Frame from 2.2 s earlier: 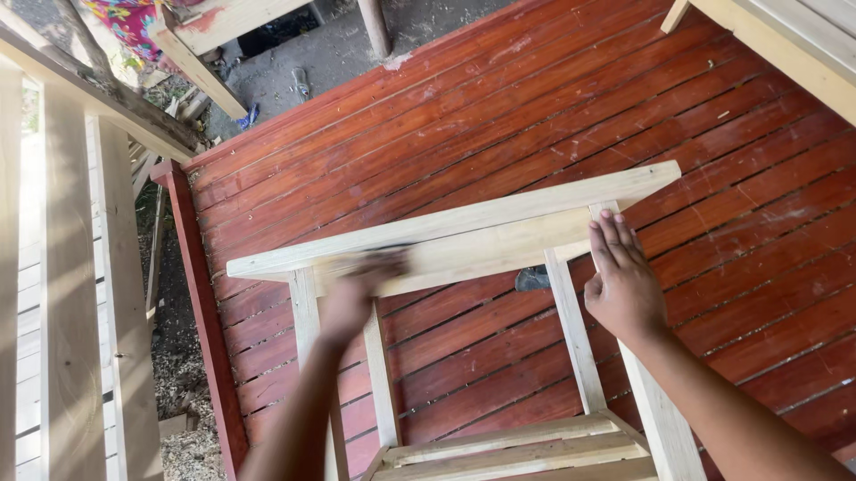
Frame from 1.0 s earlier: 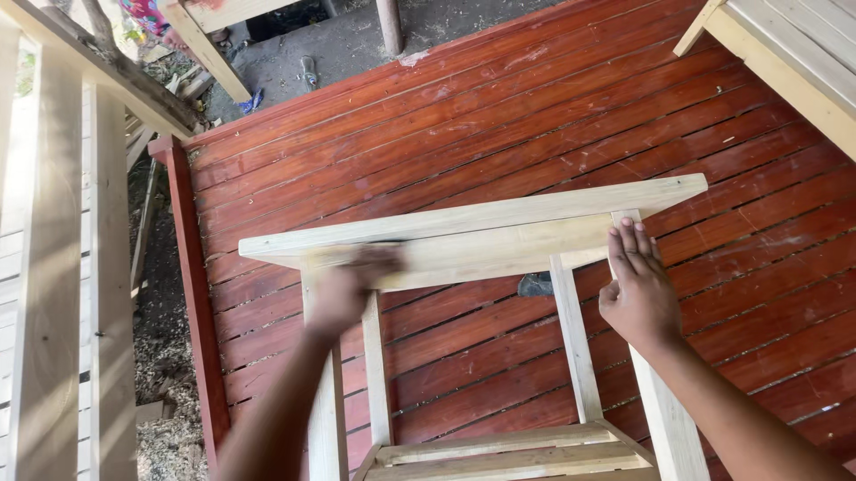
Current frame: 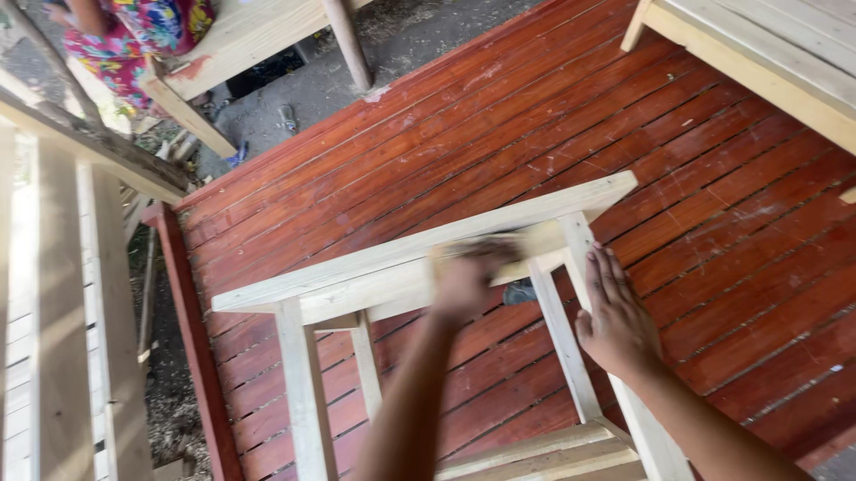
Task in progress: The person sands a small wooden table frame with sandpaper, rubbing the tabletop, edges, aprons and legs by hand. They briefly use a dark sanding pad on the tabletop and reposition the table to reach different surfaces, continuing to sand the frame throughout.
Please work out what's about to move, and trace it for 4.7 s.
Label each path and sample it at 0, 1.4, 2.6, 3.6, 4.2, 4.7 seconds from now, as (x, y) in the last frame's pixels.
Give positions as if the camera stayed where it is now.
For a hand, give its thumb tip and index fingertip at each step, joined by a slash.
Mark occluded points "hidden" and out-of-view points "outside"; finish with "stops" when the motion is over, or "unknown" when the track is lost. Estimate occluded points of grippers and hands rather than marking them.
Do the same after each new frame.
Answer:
tan sandpaper sheet: (471, 258) (553, 236) (444, 274) (495, 258) (499, 256) (474, 265)
left hand: (482, 274)/(512, 259) (561, 250)/(587, 232) (469, 290)/(501, 269) (517, 278)/(542, 251) (513, 271)/(537, 238) (507, 275)/(539, 245)

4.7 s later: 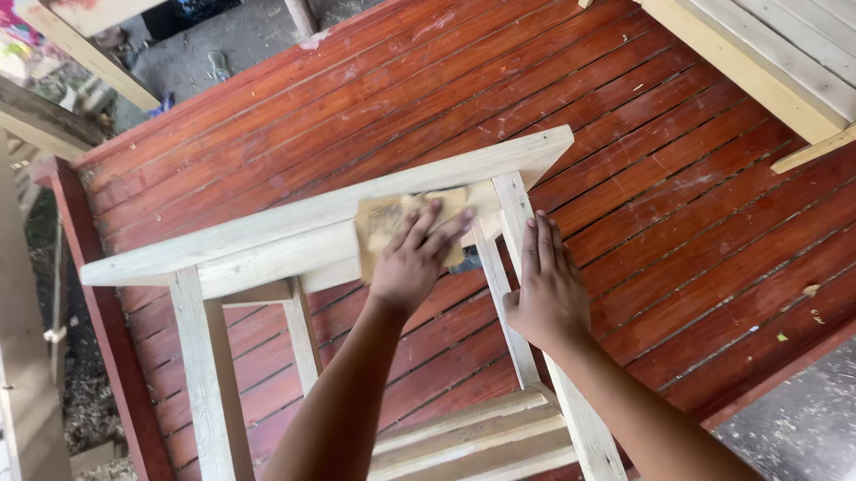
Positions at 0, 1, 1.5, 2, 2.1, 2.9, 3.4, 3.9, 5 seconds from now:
tan sandpaper sheet: (411, 234) (251, 282) (458, 230) (450, 230) (438, 229) (446, 233) (441, 225) (446, 221) (279, 284)
left hand: (446, 245)/(479, 213) (300, 292)/(317, 251) (484, 233)/(500, 209) (477, 235)/(490, 206) (457, 237)/(476, 209) (485, 223)/(475, 196) (477, 219)/(474, 187) (481, 220)/(480, 188) (314, 258)/(293, 218)
right hand: (520, 285)/(537, 216) (520, 289)/(536, 215) (512, 293)/(533, 216) (505, 288)/(531, 213) (512, 288)/(527, 211) (484, 282)/(511, 211) (482, 276)/(515, 211) (504, 270)/(523, 206) (535, 264)/(535, 199)

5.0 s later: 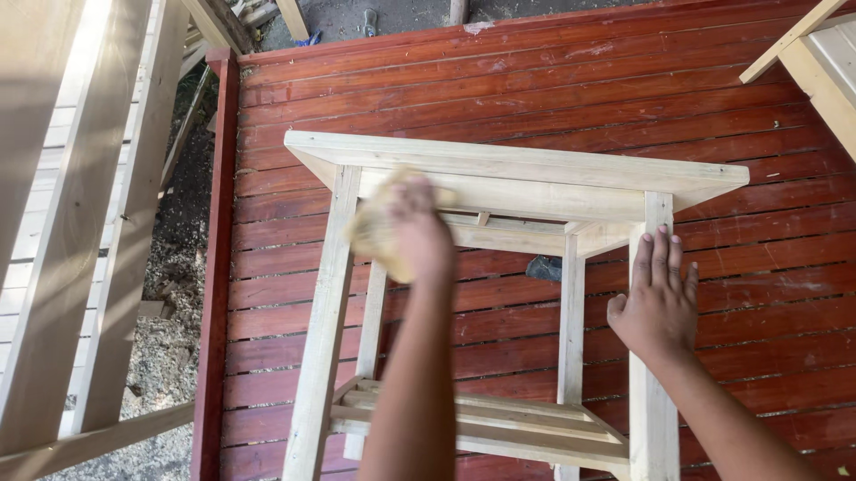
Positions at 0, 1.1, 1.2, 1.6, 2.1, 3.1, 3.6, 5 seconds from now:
tan sandpaper sheet: (388, 222) (482, 228) (469, 222) (434, 222) (525, 227) (371, 203) (595, 233) (579, 233)
left hand: (425, 211)/(424, 170) (507, 236)/(530, 195) (488, 245)/(520, 204) (449, 238)/(466, 194) (537, 242)/(569, 203) (387, 214)/(402, 183) (587, 256)/(628, 229) (585, 252)/(617, 226)
right hand: (626, 297)/(655, 236) (616, 285)/(651, 219) (614, 285)/(646, 219) (612, 289)/(646, 222) (613, 292)/(642, 222) (611, 296)/(642, 224) (625, 288)/(689, 230) (619, 285)/(669, 234)

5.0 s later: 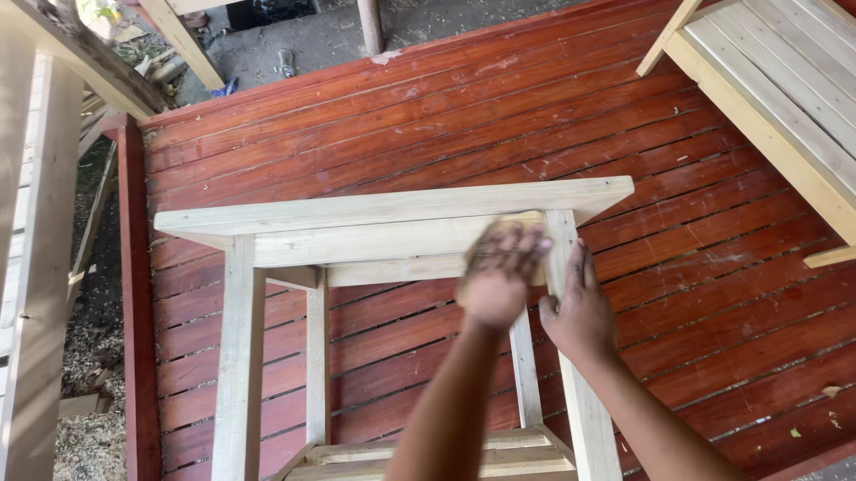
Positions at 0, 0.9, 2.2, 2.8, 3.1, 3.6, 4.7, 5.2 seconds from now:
tan sandpaper sheet: (506, 253) (507, 235) (260, 323) (279, 347) (271, 281) (266, 281) (306, 293) (303, 298)
left hand: (515, 270)/(539, 241) (517, 248)/(539, 220) (295, 337)/(280, 284) (299, 359)/(292, 307) (299, 282)/(284, 240) (296, 271)/(274, 236) (303, 331)/(307, 275) (306, 325)/(305, 274)
right hand: (552, 298)/(588, 241) (555, 298)/(591, 242) (346, 310)/(306, 245) (356, 303)/(312, 244) (367, 288)/(314, 247) (365, 283)/(309, 250) (372, 283)/(324, 247) (373, 287)/(323, 247)

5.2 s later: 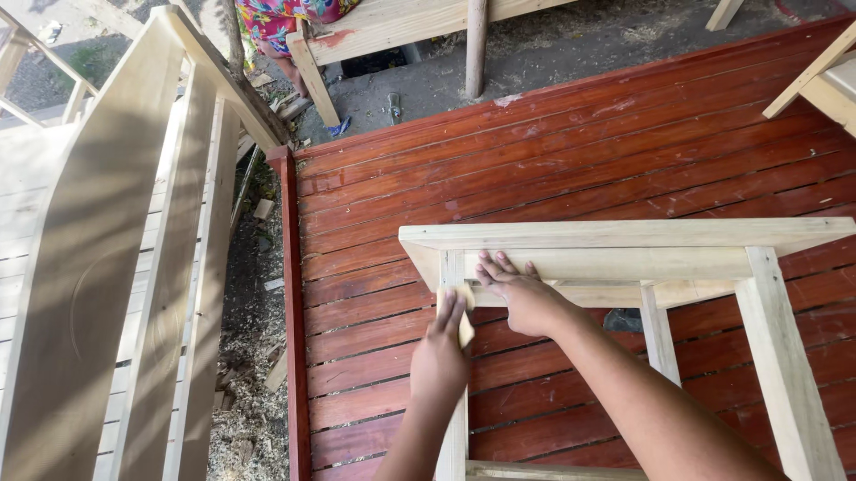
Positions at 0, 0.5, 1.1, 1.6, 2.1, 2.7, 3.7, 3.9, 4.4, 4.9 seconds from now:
tan sandpaper sheet: (457, 315) (456, 348) (459, 364) (459, 361) (460, 434) (457, 350) (449, 294) (454, 393) (462, 346) (453, 303)
left hand: (458, 342)/(461, 293) (455, 382)/(464, 328) (466, 401)/(468, 338) (459, 395)/(467, 339) (462, 448)/(450, 400) (468, 373)/(446, 332) (462, 308)/(439, 276) (463, 411)/(428, 365) (479, 357)/(438, 317) (471, 307)/(433, 277)
right hand: (523, 310)/(474, 269) (524, 306)/(475, 269) (522, 306)/(475, 265) (522, 302)/(474, 264) (521, 307)/(477, 266) (476, 379)/(479, 347) (493, 294)/(491, 257) (500, 322)/(492, 256) (499, 337)/(485, 263) (506, 332)/(474, 265)

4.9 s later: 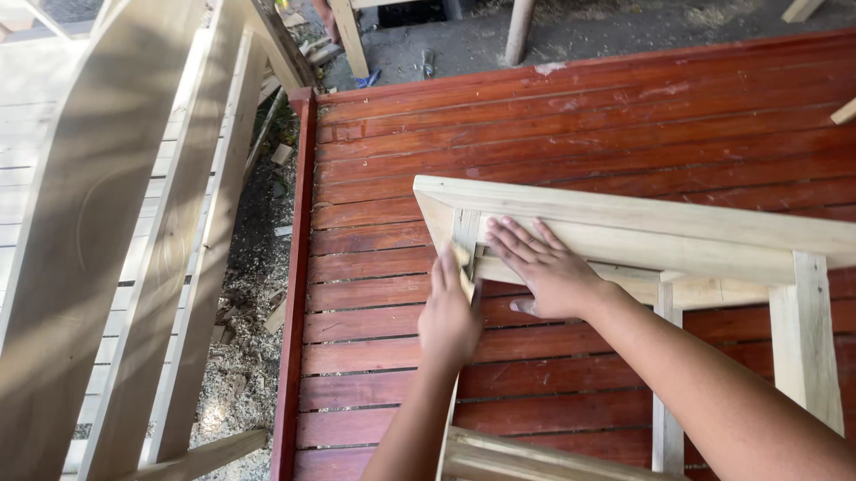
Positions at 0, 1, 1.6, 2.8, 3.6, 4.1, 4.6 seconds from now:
tan sandpaper sheet: (461, 270) (444, 239) (443, 232) (441, 291) (448, 275) (428, 297) (446, 294)
left hand: (481, 277)/(445, 240) (455, 242)/(429, 218) (455, 250)/(427, 215) (441, 300)/(420, 255) (444, 309)/(441, 255) (446, 318)/(445, 267) (452, 324)/(462, 271)
right hand: (513, 308)/(490, 234) (498, 289)/(462, 232) (495, 294)/(462, 233) (501, 287)/(464, 233) (507, 281)/(468, 223) stops

